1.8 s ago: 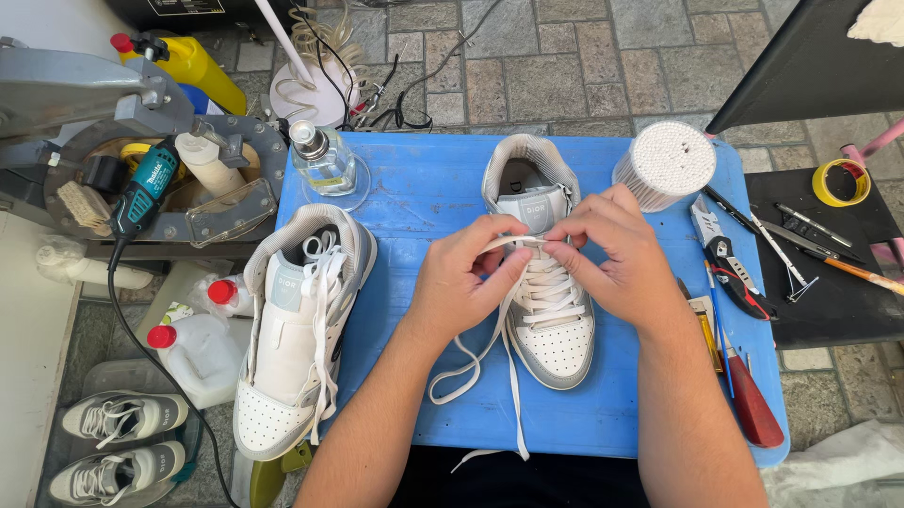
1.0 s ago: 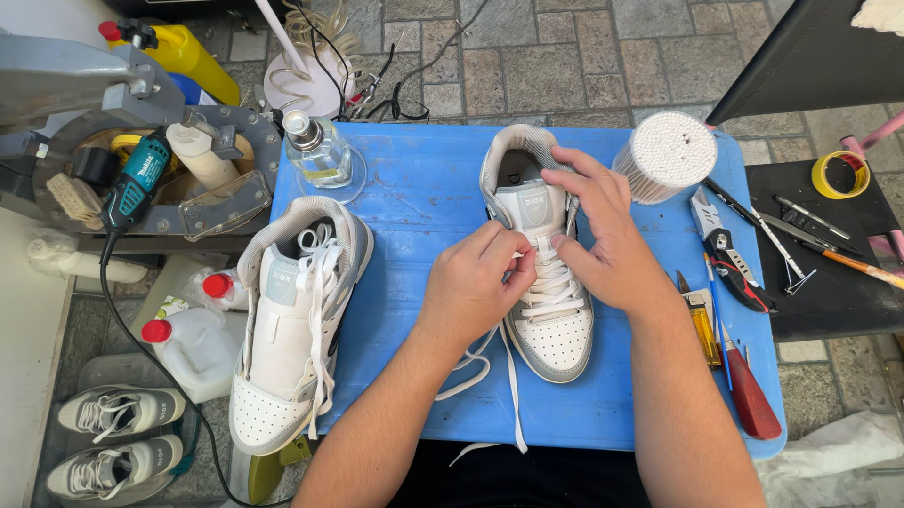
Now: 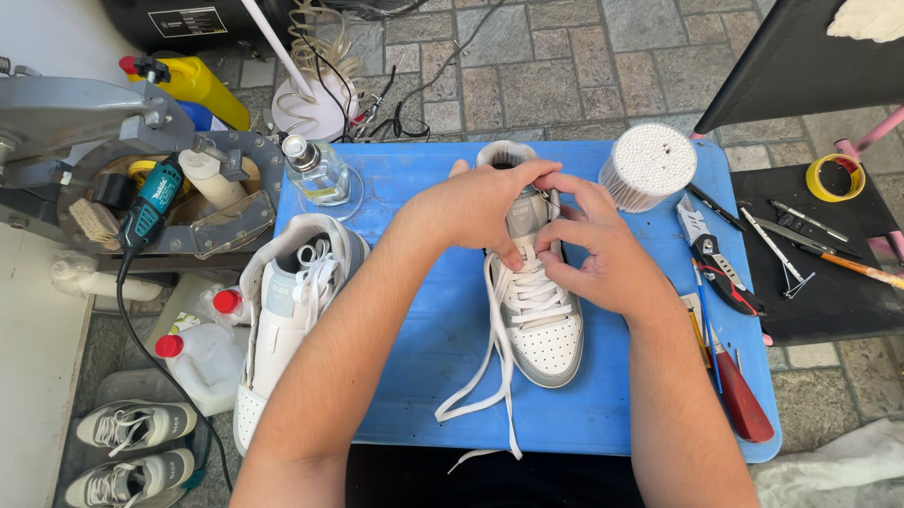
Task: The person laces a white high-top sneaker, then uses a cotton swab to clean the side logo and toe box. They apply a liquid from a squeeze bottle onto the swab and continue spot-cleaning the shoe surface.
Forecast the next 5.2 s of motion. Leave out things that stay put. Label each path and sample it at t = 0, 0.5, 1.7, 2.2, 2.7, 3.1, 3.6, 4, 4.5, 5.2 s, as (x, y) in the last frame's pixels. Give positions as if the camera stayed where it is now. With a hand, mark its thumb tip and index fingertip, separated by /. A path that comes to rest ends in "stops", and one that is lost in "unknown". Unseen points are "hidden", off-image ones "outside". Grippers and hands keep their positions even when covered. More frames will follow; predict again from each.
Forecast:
white and grey high-top sneaker: (534, 268) (534, 267) (526, 261) (528, 260) (529, 262) (532, 261) (496, 260) (477, 261) stops
white shoelace: (520, 285) (520, 284) (514, 281) (518, 278) (532, 264) (542, 254) (534, 253) (496, 251) (545, 246) (496, 261)
left hand: (512, 278)/(564, 162) (513, 266)/(559, 168) (515, 274)/(552, 167) (522, 273)/(542, 164) (546, 252)/(550, 160) (542, 197)/(540, 167) (503, 199)/(502, 194) (470, 194)/(472, 185) (472, 191)/(473, 186) (473, 198)/(465, 183)
right hand: (547, 270)/(542, 254) (541, 274)/(547, 256) (539, 263)/(547, 248) (539, 260)/(543, 244) (614, 212)/(618, 210) (631, 191)/(628, 189) (733, 190)/(731, 188) (518, 252)/(527, 239) (803, 180)/(774, 180) (508, 256)/(510, 240)

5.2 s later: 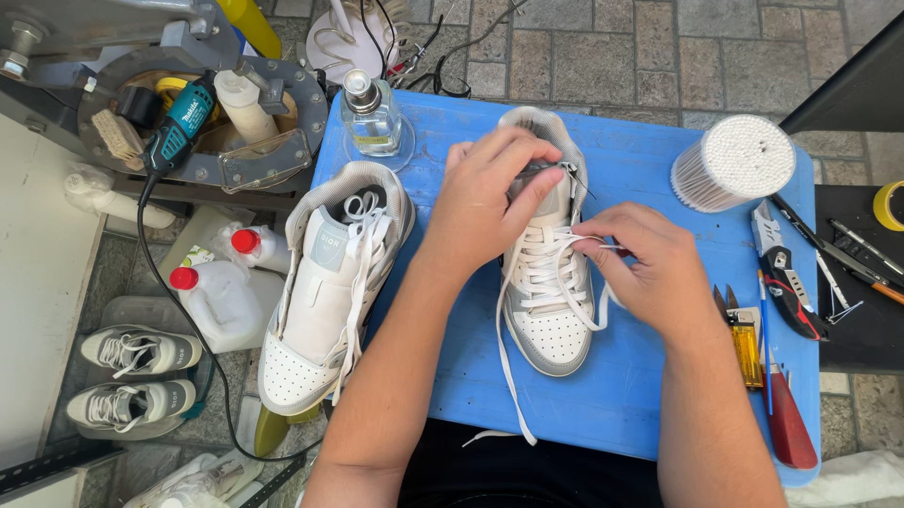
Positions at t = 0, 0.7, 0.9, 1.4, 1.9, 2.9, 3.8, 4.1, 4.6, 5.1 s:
white shoelace: (562, 251) (565, 253) (560, 252) (564, 252) (562, 252) (552, 255) (541, 253) (553, 252) (572, 248) (569, 249)
left hand: (558, 179)/(553, 160) (531, 248)/(531, 231) (529, 249)/(525, 230) (537, 241)/(531, 230) (547, 259)/(533, 245) (544, 245)/(530, 237) (520, 220)/(514, 232) (527, 229)/(521, 210) (580, 178)/(577, 172) (543, 242)/(585, 188)
right hand: (576, 247)/(582, 230) (572, 245)/(577, 229) (576, 243)/(577, 234) (595, 226)/(581, 224) (573, 247)/(567, 226) (564, 238)/(578, 229) (555, 241)/(587, 264) (591, 228)/(617, 249) (634, 220)/(652, 251) (608, 231)/(638, 259)

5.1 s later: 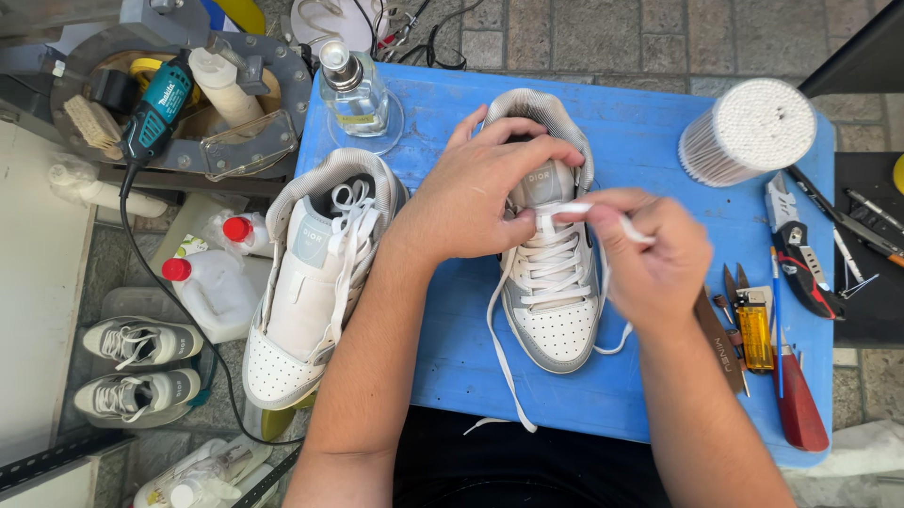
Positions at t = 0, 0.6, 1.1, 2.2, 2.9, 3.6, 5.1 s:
white shoelace: (557, 231) (582, 213) (612, 200) (571, 262) (573, 248) (563, 247) (583, 235)
left hand: (530, 225)/(572, 164) (566, 197)/(568, 172) (568, 210)/(598, 167) (560, 214)/(557, 204) (556, 216)/(557, 205) (562, 217)/(557, 202) (563, 195)/(558, 182)
right hand: (598, 211)/(630, 240) (670, 172)/(700, 181) (658, 197)/(689, 209) (603, 254)/(607, 248) (602, 214)/(604, 209) (582, 211)/(584, 202) (657, 245)/(632, 222)

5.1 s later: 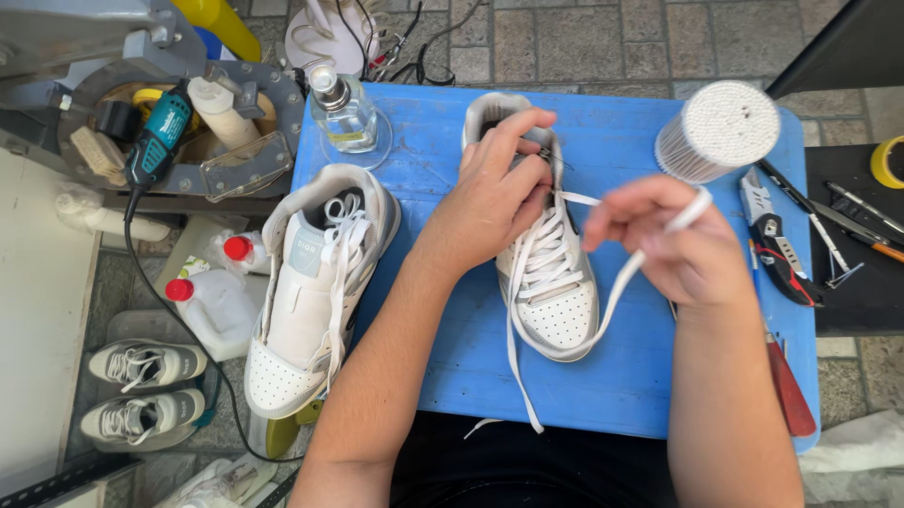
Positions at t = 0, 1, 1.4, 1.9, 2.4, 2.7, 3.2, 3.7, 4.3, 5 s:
white shoelace: (562, 231) (547, 223) (495, 199) (545, 228) (518, 189) (507, 196) (533, 224) (527, 231) stops
left hand: (544, 196)/(538, 184) (504, 153)/(505, 156) (107, 161)/(143, 170) (546, 216)/(534, 200) (396, 126)/(402, 129) (342, 134)/(350, 129) (543, 211)/(535, 196) (534, 199)/(534, 184) (542, 209)/(537, 192) (531, 199)/(510, 195)
right hand: (631, 238)/(607, 218) (594, 210)/(560, 163) (590, 204)/(562, 210) (581, 207)/(561, 207) (583, 213)/(566, 208) (558, 228)/(558, 203) (560, 210)/(558, 196) (565, 224)/(574, 201) (564, 216)/(566, 211) (566, 219)/(566, 219)

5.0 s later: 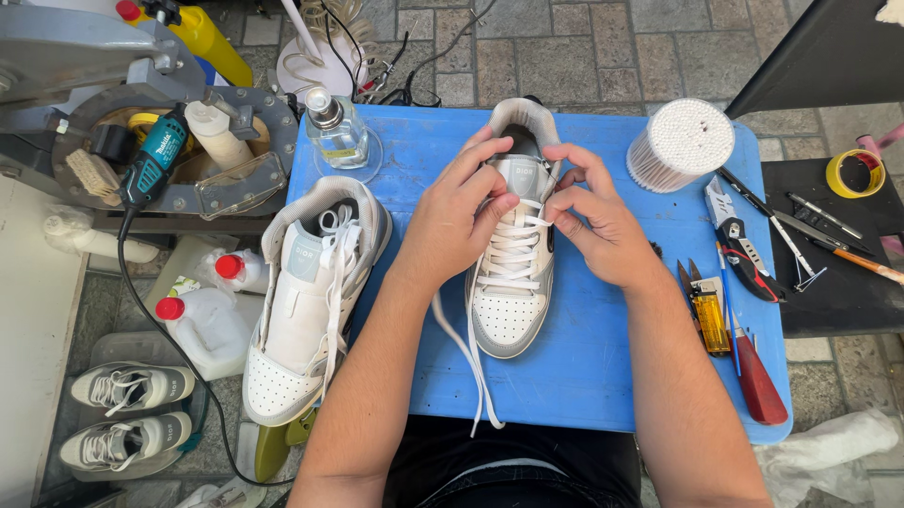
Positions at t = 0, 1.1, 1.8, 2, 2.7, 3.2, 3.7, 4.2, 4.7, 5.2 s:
white and grey high-top sneaker: (516, 231) (512, 232) (508, 233) (523, 244) (538, 252) (519, 275) stops
white shoelace: (517, 234) (505, 221) (512, 236) (522, 239) (525, 239) (505, 236) (494, 240) (526, 243) (530, 245) (521, 248)
left hand: (515, 201)/(496, 198) (485, 161)/(484, 166) (554, 166)/(531, 150) (541, 178)/(524, 180) (527, 209)/(516, 186) (504, 215)/(497, 206) (475, 209)/(472, 205) (486, 219)/(490, 214) (494, 222)/(481, 242) (485, 222)/(492, 241)
right hand: (549, 221)/(549, 220) (548, 205)/(544, 178) (561, 198)/(552, 198) (569, 194)/(557, 200) (564, 192)/(554, 172) (494, 260)/(519, 259) (501, 276)/(514, 268) (590, 224)/(586, 217) (561, 251)/(567, 240) (547, 277)/(546, 268)

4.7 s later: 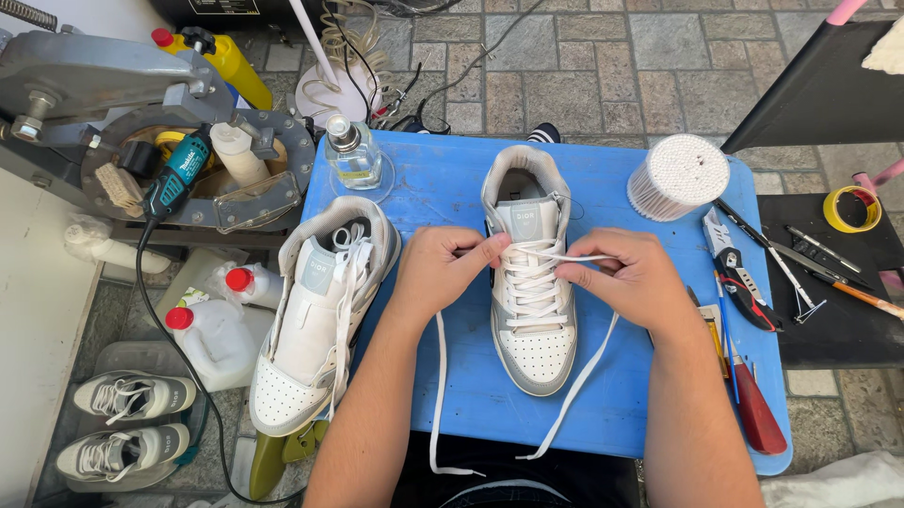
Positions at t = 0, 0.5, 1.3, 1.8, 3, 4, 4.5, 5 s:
white and grey high-top sneaker: (531, 274) (531, 274) (531, 274) (531, 274) (531, 274) (531, 274) (530, 329) (527, 319)
white shoelace: (534, 265) (525, 268) (519, 264) (525, 262) (555, 249) (559, 270) (536, 291) (530, 292)
left hand: (500, 243)/(487, 262) (492, 243)/(497, 261) (470, 245)/(473, 242) (465, 243)/(467, 248) (428, 242)/(440, 237) (505, 258)/(516, 255) (525, 253)/(528, 211) (509, 246)/(484, 248)
right hand: (563, 272)/(568, 262) (549, 296)/(548, 287) (565, 268)/(562, 262) (586, 246)/(583, 256) (730, 229)/(720, 204) (626, 253)/(631, 242) (533, 263)/(541, 239) (522, 250)/(522, 237)

